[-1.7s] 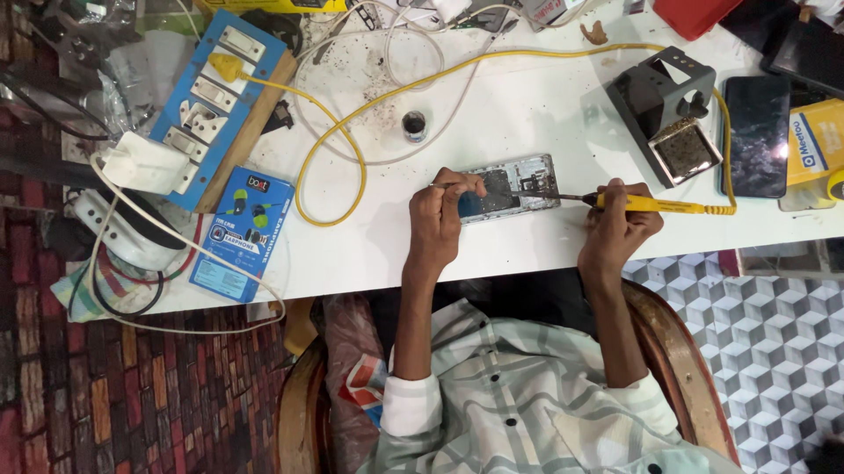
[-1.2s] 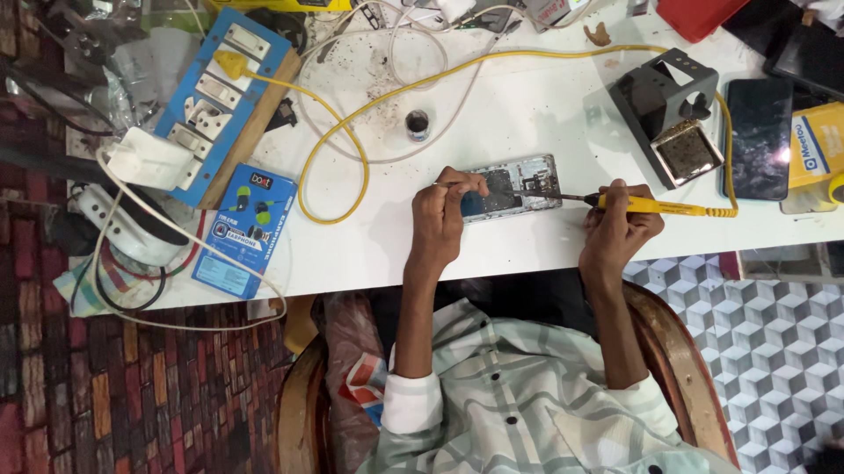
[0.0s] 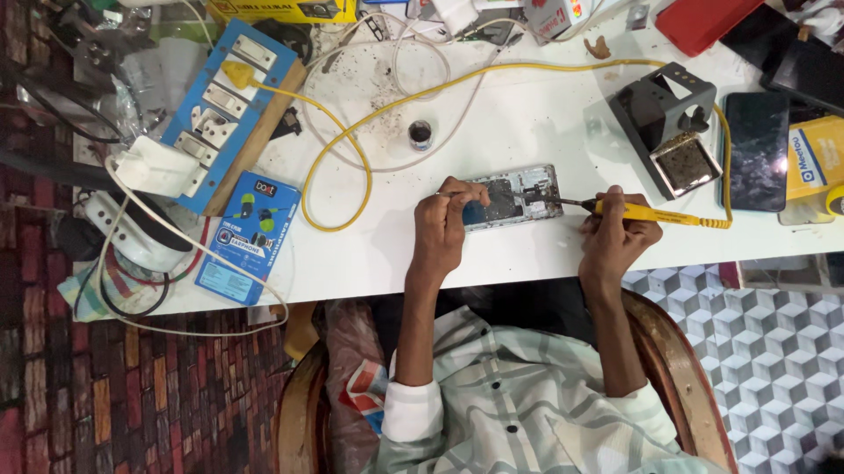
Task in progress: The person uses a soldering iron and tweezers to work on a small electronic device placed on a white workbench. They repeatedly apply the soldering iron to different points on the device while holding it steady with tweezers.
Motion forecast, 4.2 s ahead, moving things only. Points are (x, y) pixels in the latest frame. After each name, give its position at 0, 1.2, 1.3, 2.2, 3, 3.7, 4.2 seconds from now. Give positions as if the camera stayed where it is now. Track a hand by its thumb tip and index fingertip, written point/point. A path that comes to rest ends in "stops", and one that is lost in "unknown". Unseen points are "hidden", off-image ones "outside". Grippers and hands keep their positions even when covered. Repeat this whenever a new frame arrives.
yellow soldering iron: (632, 211) (633, 209) (633, 212) (646, 206) (663, 210) (658, 212) (649, 204)
metal tweezers: (458, 192) (460, 190) (459, 191) (466, 225) (475, 175) (470, 156) (476, 162)
left hand: (466, 187)/(476, 199) (467, 186)/(477, 199) (468, 185)/(477, 199) (490, 229)/(471, 225) (475, 189)/(476, 173) (518, 201)/(460, 154) (507, 222)/(455, 129)
right hand: (618, 189)/(601, 207) (617, 187)/(603, 204) (619, 189)/(606, 206) (648, 185)/(630, 194) (667, 190)/(645, 197) (661, 191)/(643, 200) (654, 183)/(630, 193)

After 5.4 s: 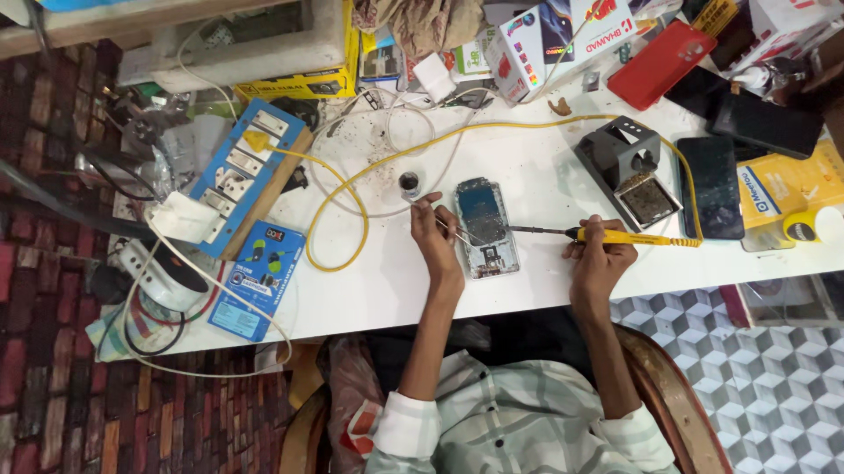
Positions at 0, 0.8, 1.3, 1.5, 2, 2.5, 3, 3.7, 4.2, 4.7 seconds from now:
metal tweezers: (444, 224) (450, 230) (464, 196) (468, 198) (474, 194) (455, 202) (462, 248) (449, 212) (447, 217) (445, 220)
left hand: (421, 201)/(441, 198) (438, 195)/(449, 195) (483, 253)/(455, 174) (482, 258)/(460, 183) (466, 250)/(458, 179) (486, 230)/(452, 183) (451, 219)/(473, 223) (447, 203)/(455, 197) (451, 210)/(460, 206) (451, 210)/(464, 221)

